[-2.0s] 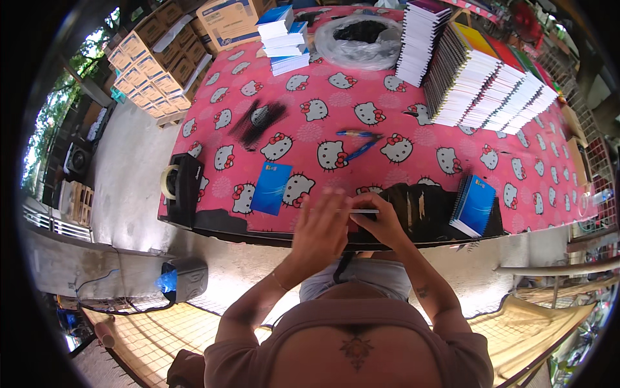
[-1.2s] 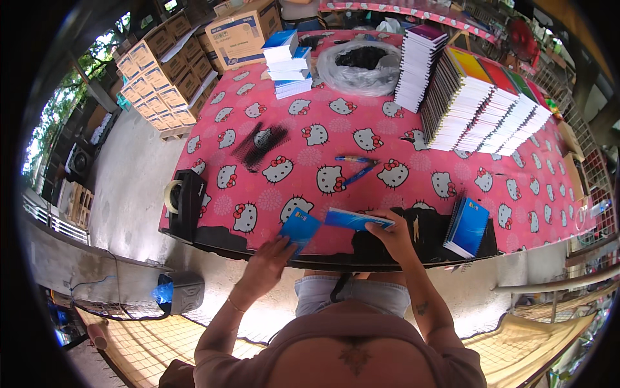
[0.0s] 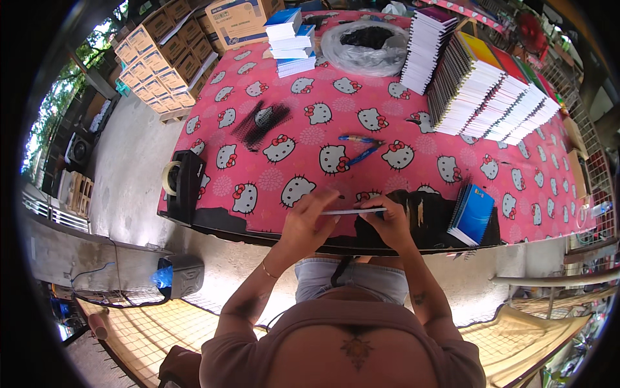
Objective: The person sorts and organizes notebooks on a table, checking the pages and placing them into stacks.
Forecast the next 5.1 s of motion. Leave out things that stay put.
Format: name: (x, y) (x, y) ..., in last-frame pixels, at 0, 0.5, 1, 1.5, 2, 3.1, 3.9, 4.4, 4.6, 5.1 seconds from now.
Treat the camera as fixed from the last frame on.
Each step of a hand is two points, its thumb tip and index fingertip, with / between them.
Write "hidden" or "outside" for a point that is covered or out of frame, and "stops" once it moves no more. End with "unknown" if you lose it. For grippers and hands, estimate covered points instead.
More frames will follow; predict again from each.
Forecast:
blue unbound notebook: (354, 210) (226, 180) (226, 186) stops
stack of blue unbound notebooks: (283, 23) (283, 23) (283, 23) (286, 20) (307, 25) (402, 182) (364, 155) stops
blue-handled pliers: (362, 146) (362, 146) (362, 146) (362, 146) (362, 146) (363, 143) (294, 141) stops
small blue notebook: hidden hidden hidden hidden hidden hidden (367, 146) (371, 201) stops
blue back cover with barcode: hidden hidden hidden hidden hidden hidden hidden (373, 202) (371, 194) (307, 186)
left hand: (332, 209)/(336, 196) (230, 199)/(225, 191) (251, 106)/(243, 98) (273, 20)/(274, 34) (286, 37)/(282, 36) (348, 161)/(353, 150) (363, 166)/(367, 153) (359, 201)/(361, 183) (343, 189)/(342, 178) (341, 197)/(343, 183)
right hand: (361, 217)/(361, 204) (402, 232)/(415, 187) (476, 199)/(462, 125) (323, 102)/(325, 94) (372, 108)/(380, 96) (415, 186)/(412, 181) (410, 168)/(416, 153) (375, 204)/(380, 192) (377, 205)/(382, 196) (378, 204)/(383, 197)

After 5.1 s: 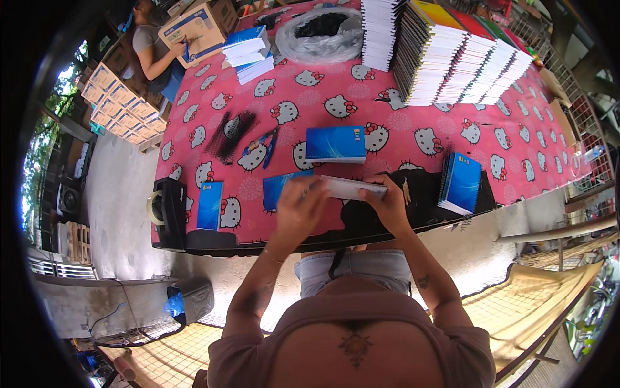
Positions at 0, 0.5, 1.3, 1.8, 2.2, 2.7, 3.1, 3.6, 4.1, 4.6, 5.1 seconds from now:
small blue notebook: (351, 189) (356, 190) (351, 189) (352, 189) (352, 188) (366, 191) (357, 190) (371, 185) (346, 189) (350, 193) (353, 190)
blue back cover with barcode: (282, 190) (282, 191) (282, 191) (282, 191) (282, 191) (282, 191) (282, 191) (293, 198) (350, 200) hidden hidden
bunch of white lined pages: hidden hidden hidden hidden hidden (321, 192) (232, 200) stops
black spiral coil: hidden hidden hidden hidden hidden hidden hidden hidden hidden (232, 128) (288, 150)
left hand: (320, 193)/(318, 179) (339, 198)/(341, 182) (327, 197)/(318, 180) (324, 197)/(319, 181) (327, 196)/(321, 187) (294, 194)/(292, 192) (242, 220)/(235, 210) (292, 195)/(292, 181) (336, 194)/(340, 176) (258, 135)/(255, 129) (284, 153)/(284, 143)

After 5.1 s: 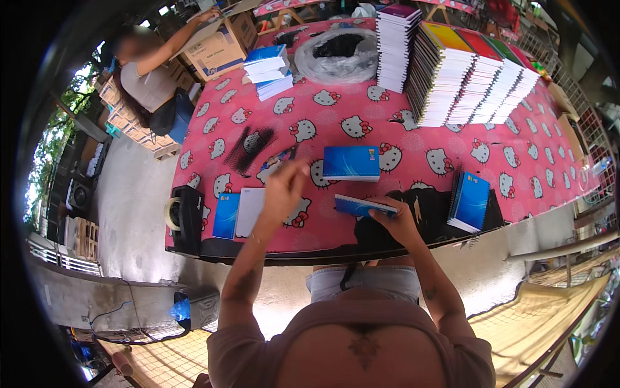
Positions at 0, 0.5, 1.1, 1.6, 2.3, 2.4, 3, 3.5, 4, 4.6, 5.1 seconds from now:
small blue notebook: (366, 207) (364, 208) (364, 210) (373, 211) (381, 213) (382, 214) (379, 215) (375, 216) (363, 211) (363, 214) (371, 220)
black spiral coil: (306, 167) (322, 200) (321, 196) (325, 190) (369, 197) (367, 197) (378, 209) (373, 214) (362, 205) (364, 209) (372, 214)
left hand: (302, 169)/(303, 160) (325, 205)/(326, 199) (340, 204)/(339, 195) (351, 211)/(347, 190) (370, 217)/(349, 172) (376, 237)/(360, 191) (369, 220)/(366, 194) (364, 218)/(365, 201) (375, 247)/(367, 207) (382, 241)/(382, 211) (376, 221)/(377, 212)
right hand: (372, 212)/(368, 201) (370, 213)/(366, 203) (372, 215)/(367, 205) (378, 213)/(375, 201) (382, 215)/(379, 203) (383, 216)/(381, 204) (373, 220)/(371, 207) (369, 222)/(365, 208) (370, 220)/(369, 204) (371, 220)/(370, 209) (384, 226)/(383, 209)

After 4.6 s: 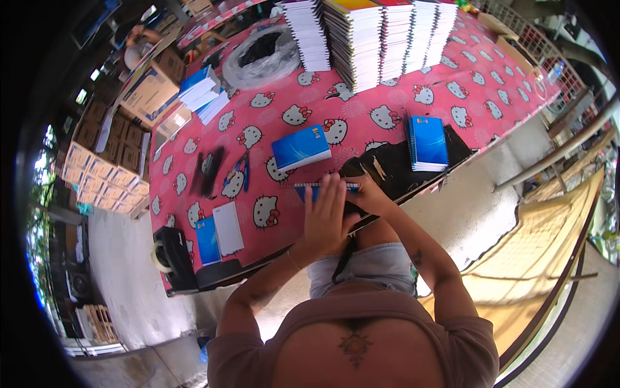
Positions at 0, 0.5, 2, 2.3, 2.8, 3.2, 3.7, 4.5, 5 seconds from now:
blue unbound notebook: (207, 240) (207, 240) (207, 240) (207, 240) (212, 240) (214, 230) (260, 220) (215, 233) (215, 233)
small blue notebook: (327, 190) (336, 193) (426, 141) stops
bunch of white lined pages: (228, 228) (228, 228) (228, 228) (228, 228) (228, 228) (235, 229) (293, 224) (257, 224) (251, 214)
black spiral coil: (326, 185) (334, 187) (412, 139) hidden hidden hidden hidden hidden hidden
left hand: (353, 208)/(343, 180) (341, 192)/(339, 183) (376, 147)/(383, 134) (265, 176)/(263, 166) (210, 230)/(194, 231) (224, 231)/(195, 227) (260, 223)/(243, 202) (247, 214)/(242, 199) (243, 215)/(238, 206)
right hand: (338, 194)/(334, 184) (351, 194)/(344, 179) (447, 155)/(458, 133) (416, 154)/(418, 133) (296, 222)/(285, 209) (236, 218)/(226, 200) (296, 216)/(287, 196) (267, 215)/(259, 215) (262, 184)/(252, 179)

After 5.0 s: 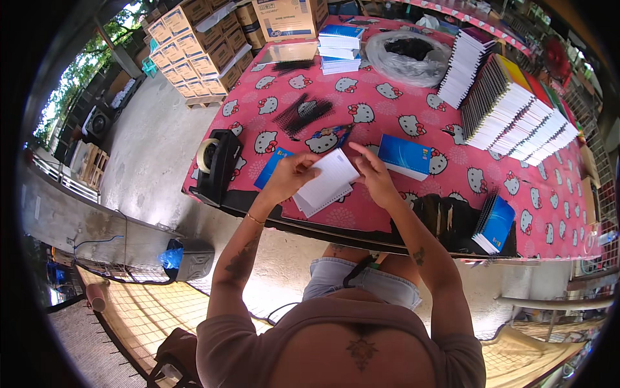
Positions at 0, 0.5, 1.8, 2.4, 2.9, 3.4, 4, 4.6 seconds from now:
bunch of white lined pages: (327, 178) (329, 186) (326, 199) (316, 153) (408, 195) (420, 206) (443, 213) (448, 239)
left hand: (320, 174)/(321, 163) (321, 187)/(318, 175) (330, 205)/(326, 168) (310, 146)/(309, 136) (403, 202)/(399, 176) (411, 213)/(413, 194) (427, 232)/(431, 216) (444, 238)/(452, 224)
right hand: (356, 161)/(349, 150) (347, 191)/(347, 170) (346, 202)/(346, 175) (350, 192)/(358, 168) (414, 207)/(418, 196) (419, 215)/(428, 199) (447, 212)/(443, 200) (454, 233)/(448, 213)

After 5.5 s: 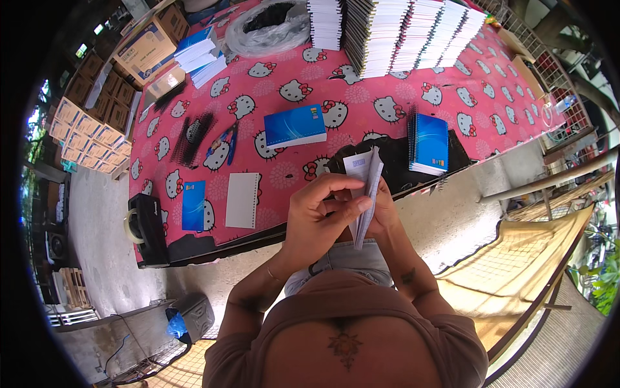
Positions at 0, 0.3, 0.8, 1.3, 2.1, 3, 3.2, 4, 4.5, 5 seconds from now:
bunch of white lined pages: (364, 196) (364, 196) (359, 198) (349, 181) (354, 200) (356, 200) stops
left hand: (363, 206)/(360, 184) (361, 204)/(360, 185) (350, 196)/(354, 181) (341, 177)/(337, 168) (366, 199)/(363, 177) (359, 200)/(359, 182) (355, 199)/(355, 178) (354, 195)/(352, 177) (357, 196)/(355, 175) (358, 196)/(360, 178)
right hand: (372, 183)/(351, 167) (369, 184)/(351, 169) (369, 185)/(351, 170) (357, 179)/(349, 163) (367, 188)/(343, 176) (367, 190)/(346, 178) stops

